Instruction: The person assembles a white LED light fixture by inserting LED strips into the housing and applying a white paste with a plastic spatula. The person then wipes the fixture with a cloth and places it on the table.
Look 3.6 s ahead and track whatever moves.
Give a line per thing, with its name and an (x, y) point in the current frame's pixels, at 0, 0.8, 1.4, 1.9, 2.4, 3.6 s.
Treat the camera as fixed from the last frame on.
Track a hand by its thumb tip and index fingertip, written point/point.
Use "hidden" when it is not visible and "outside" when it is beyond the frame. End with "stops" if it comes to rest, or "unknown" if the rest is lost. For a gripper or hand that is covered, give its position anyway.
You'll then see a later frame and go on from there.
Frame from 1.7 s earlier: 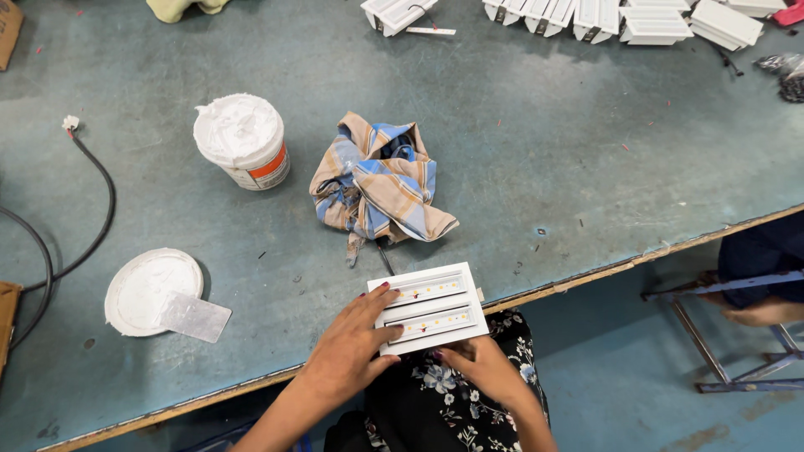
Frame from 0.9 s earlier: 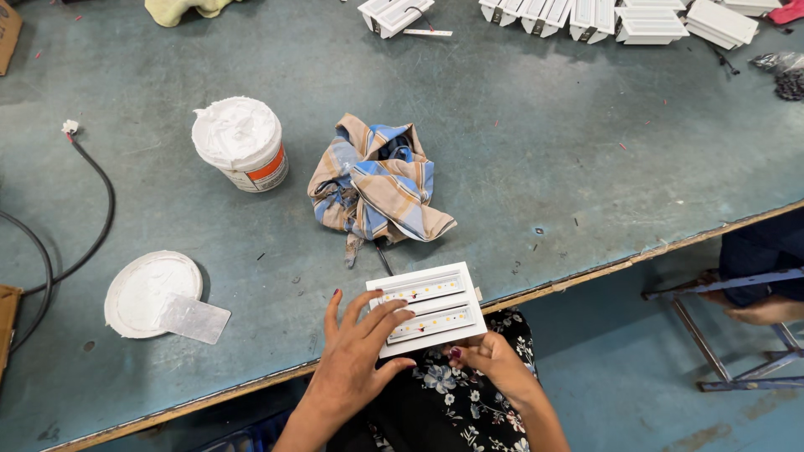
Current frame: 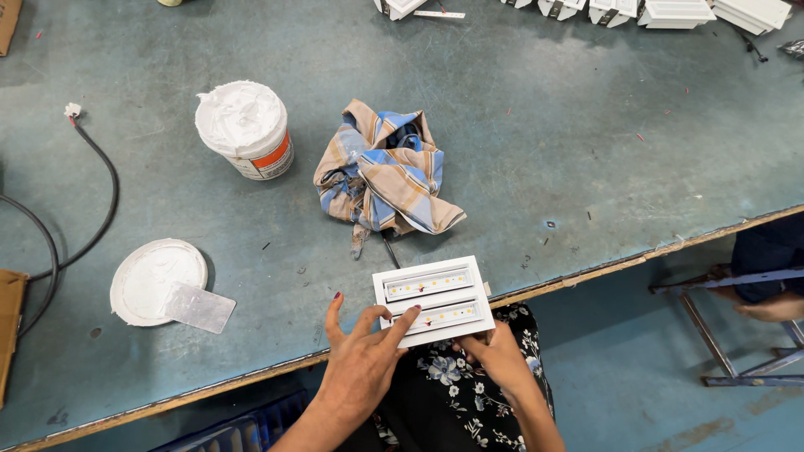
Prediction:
left hand: (401, 352)/(416, 304) (416, 360)/(424, 307) (424, 350)/(426, 305) (412, 343)/(423, 298) (415, 345)/(420, 303) (422, 352)/(428, 305)
right hand: (459, 338)/(451, 331) (466, 333)/(458, 329) (469, 329)/(460, 329) (461, 338)/(456, 324) (465, 339)/(458, 333) (498, 310)/(487, 306)

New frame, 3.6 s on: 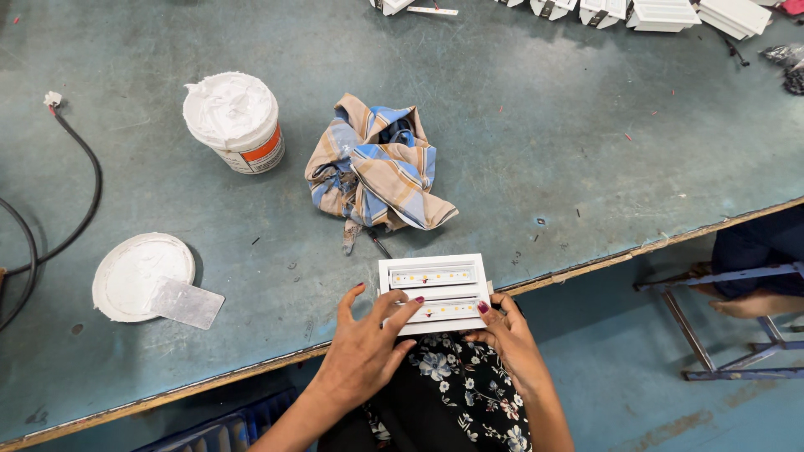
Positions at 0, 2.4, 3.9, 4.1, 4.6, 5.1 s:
white LED light fixture: (435, 294) (740, 96) stops
blue and beige plaid cloth: (377, 167) (377, 167) (360, 179) (361, 180) (355, 179) (362, 190)
left hand: (411, 346)/(417, 299) (337, 255)/(327, 243) (364, 231)/(361, 228) (366, 240)/(357, 244) (353, 237)/(356, 222) (339, 227)/(357, 228)
right hand: (486, 305)/(476, 301) (623, 101)/(620, 93) (371, 226)/(373, 200) (377, 225)/(377, 197) (356, 222)/(351, 199) (404, 208)/(390, 208)

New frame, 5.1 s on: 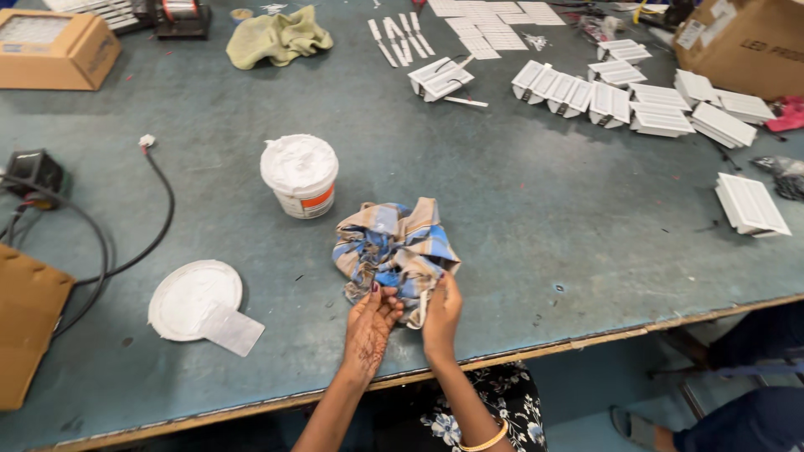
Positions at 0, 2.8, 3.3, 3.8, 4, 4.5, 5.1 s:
blue and beige plaid cloth: (396, 255) (343, 270) (393, 208) (413, 230) (414, 235) (402, 247) (405, 251)
left hand: (376, 289)/(393, 292) outside (393, 254)/(388, 256) (392, 262)/(387, 267) (392, 265)/(388, 266) (397, 285)/(391, 285) (403, 294)/(398, 297)

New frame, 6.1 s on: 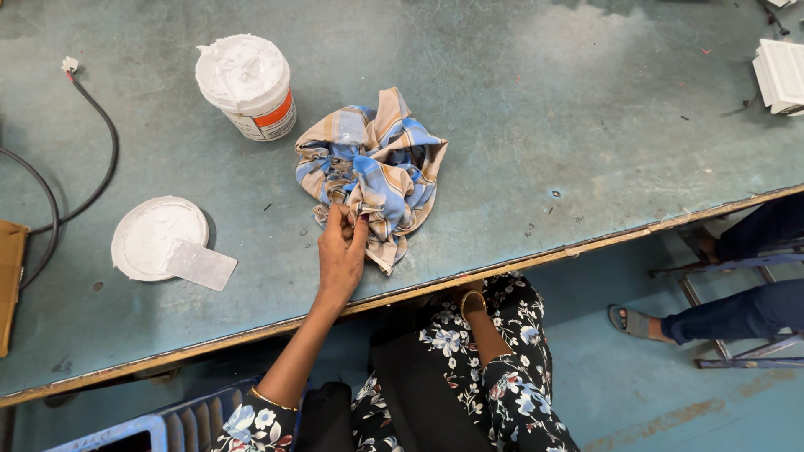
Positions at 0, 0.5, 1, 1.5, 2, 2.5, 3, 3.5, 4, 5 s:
blue and beige plaid cloth: (371, 172) (367, 166) (370, 161) (369, 163) (370, 158) (377, 152) (370, 144) stops
left hand: (364, 221)/(356, 223) (360, 212)/(354, 215) (366, 209)/(361, 218) (365, 212)/(358, 223) (371, 208)/(363, 222) (380, 212)/(378, 225) (371, 206)/(368, 191) (379, 209)/(370, 205) (385, 190)/(377, 199) (385, 196)/(377, 199)
right hand: (440, 261)/(447, 261) (429, 263)/(436, 260) (434, 260)/(445, 264) (436, 262)/(445, 266) (441, 302)/(428, 298) (397, 240)/(399, 201) (404, 219)/(403, 210) (403, 213)/(406, 201) (403, 212)/(407, 199) (418, 202)/(424, 186)

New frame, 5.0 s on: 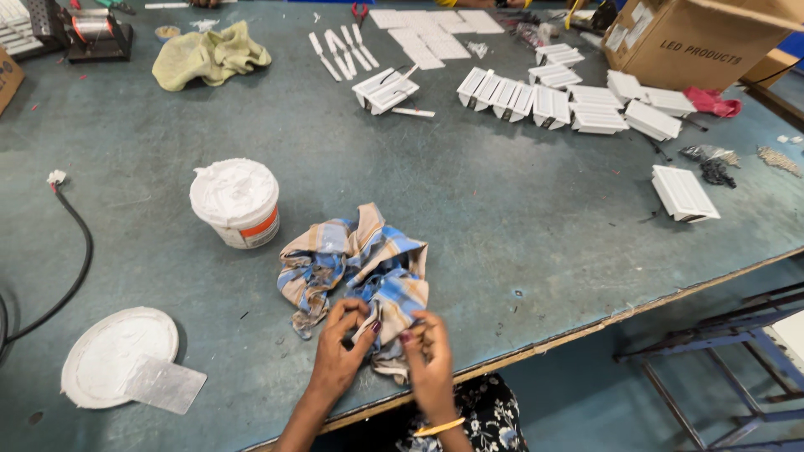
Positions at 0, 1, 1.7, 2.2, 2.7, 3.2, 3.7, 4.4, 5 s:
blue and beige plaid cloth: (357, 276) (348, 283) (332, 279) (339, 300) (342, 292) (352, 283) (357, 286) (371, 296) (368, 292)
left hand: (375, 330)/(367, 333) (374, 347)/(370, 324) (324, 320)/(340, 324) (338, 316)/(353, 320) (398, 343)/(391, 314) (397, 331)/(409, 327) (408, 337)/(400, 308) (402, 326)/(416, 318) (404, 327)/(410, 308)
right hand: (408, 335)/(412, 317) (433, 325)/(413, 287) (325, 382)/(331, 326) (472, 317)/(412, 298) (453, 344)/(417, 315) (412, 363)/(391, 338) (402, 384)/(410, 320) (491, 359)/(418, 344) (483, 357)/(438, 305)

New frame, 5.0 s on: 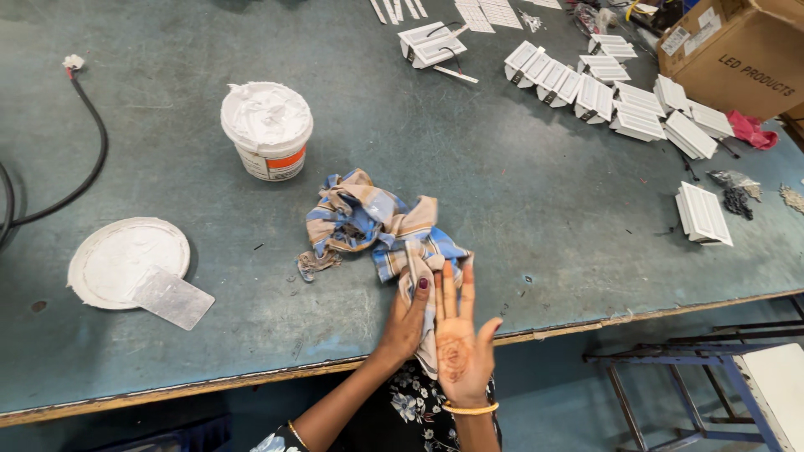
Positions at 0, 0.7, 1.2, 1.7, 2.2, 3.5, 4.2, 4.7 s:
blue and beige plaid cloth: (391, 241) (383, 244) (379, 241) (385, 246) (383, 247) (376, 239) (378, 243) (374, 247)
left hand: (421, 281)/(427, 265) (396, 268)/(414, 264) (412, 285)/(406, 257) (425, 290)/(427, 280) (411, 278)/(423, 272) (411, 273)/(427, 280) (410, 274)/(420, 268) (405, 273)/(426, 284)
right hand: (504, 320)/(463, 265) (525, 319)/(475, 270) (401, 336)/(417, 274) (420, 365)/(425, 289) (518, 336)/(478, 281) (420, 334)/(411, 288) (424, 300)/(421, 275) (412, 319)/(408, 292)

